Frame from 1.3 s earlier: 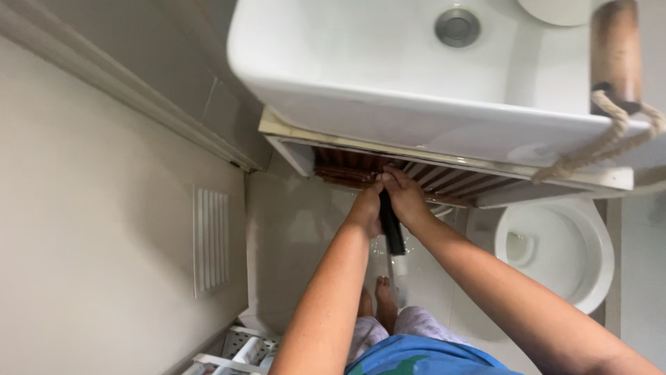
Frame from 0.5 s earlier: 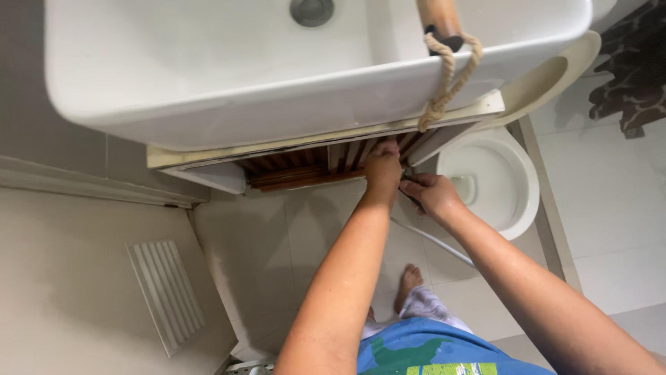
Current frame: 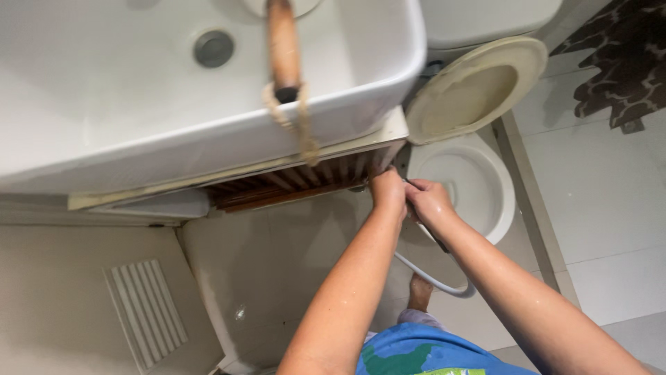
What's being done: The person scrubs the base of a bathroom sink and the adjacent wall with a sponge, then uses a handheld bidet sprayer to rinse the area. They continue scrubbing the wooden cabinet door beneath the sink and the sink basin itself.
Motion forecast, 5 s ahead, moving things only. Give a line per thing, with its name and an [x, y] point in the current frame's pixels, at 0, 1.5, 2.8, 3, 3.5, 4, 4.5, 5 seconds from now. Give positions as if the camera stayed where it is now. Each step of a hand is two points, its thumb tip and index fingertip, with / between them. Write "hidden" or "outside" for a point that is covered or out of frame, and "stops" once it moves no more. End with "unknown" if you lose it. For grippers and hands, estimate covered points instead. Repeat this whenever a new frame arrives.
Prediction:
black handheld bidet sprayer: [421, 214] [445, 97] outside outside outside outside outside outside
white water dipper with wooden handle: [281, 12] [281, 12] [281, 12] [281, 12] [281, 12] [281, 12] outside outside
left hand: [389, 167]/[382, 155] [393, 79]/[376, 74] [412, 27]/[392, 19] outside outside outside outside [228, 5]/[214, 27]
right hand: [404, 184]/[398, 191] [438, 83]/[436, 96] outside outside outside outside outside outside

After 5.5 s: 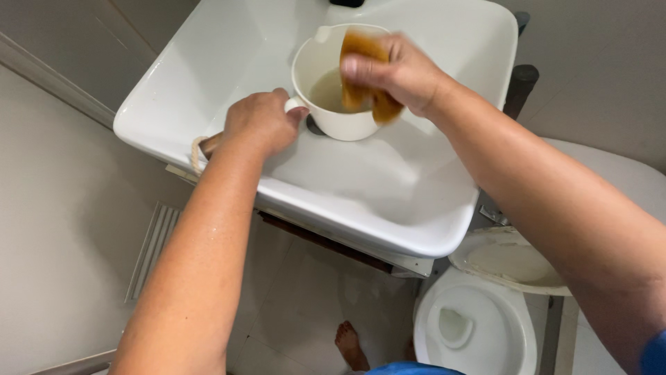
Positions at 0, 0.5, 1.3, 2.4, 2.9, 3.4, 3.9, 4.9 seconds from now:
white water dipper with wooden handle: [333, 92] [309, 85] [286, 77] [270, 72] [265, 64] [260, 62] [262, 67] [262, 67]
yellow and green sponge: [368, 77] [377, 138] [362, 155] [350, 129] [332, 104] [315, 119] [321, 126] [330, 110]
left hand: [305, 110]/[284, 112] [275, 104]/[250, 105] [261, 97]/[232, 97] [303, 97]/[291, 80] [283, 89]/[282, 94] [289, 81]/[282, 76] [298, 111]/[303, 111] [295, 112]/[302, 110]
right hand: [345, 73]/[347, 81] [389, 145]/[368, 136] [386, 157]/[353, 152] [368, 133]/[339, 131] [350, 125]/[327, 117] [333, 134]/[308, 127] [332, 135]/[307, 132] [347, 124]/[327, 111]

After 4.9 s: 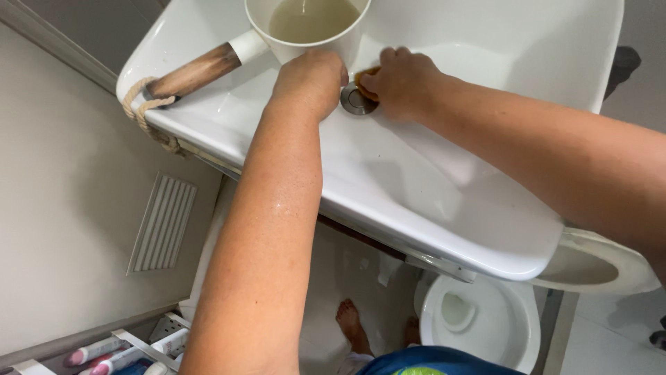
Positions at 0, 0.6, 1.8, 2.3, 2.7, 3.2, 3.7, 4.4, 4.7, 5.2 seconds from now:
yellow and green sponge: [368, 83] [362, 85] [394, 84] [406, 104] [408, 102] [406, 94] [397, 95] [393, 95] [391, 97] [373, 106]
left hand: [332, 84]/[339, 81] [329, 91]/[334, 88] [322, 101]/[329, 98] [320, 102]/[329, 100] [323, 107]/[333, 104] [322, 111]/[332, 106] [324, 109]/[332, 106] [321, 109]/[327, 105] [320, 109]/[326, 105] [320, 104]/[323, 100]
right hand: [387, 102]/[364, 84] [378, 107]/[356, 87] [384, 93]/[376, 87] [383, 92]/[387, 86] [384, 85]/[386, 82] [384, 79]/[387, 75] [380, 78]/[384, 72] [375, 75]/[378, 71] [373, 75]/[375, 72] [357, 82]/[358, 85]

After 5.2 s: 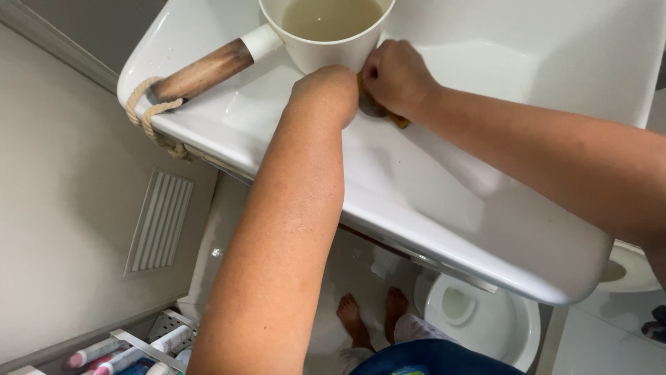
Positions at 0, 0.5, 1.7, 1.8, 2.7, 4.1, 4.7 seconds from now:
yellow and green sponge: [387, 108] [396, 113] [381, 118] [384, 120] [383, 116] [411, 109] [416, 108]
right hand: [371, 83]/[372, 86] [374, 89]/[373, 91] [361, 86]/[370, 90] [362, 87]/[371, 90] [363, 84]/[374, 85] [390, 77]/[399, 75] [389, 75]/[393, 75]

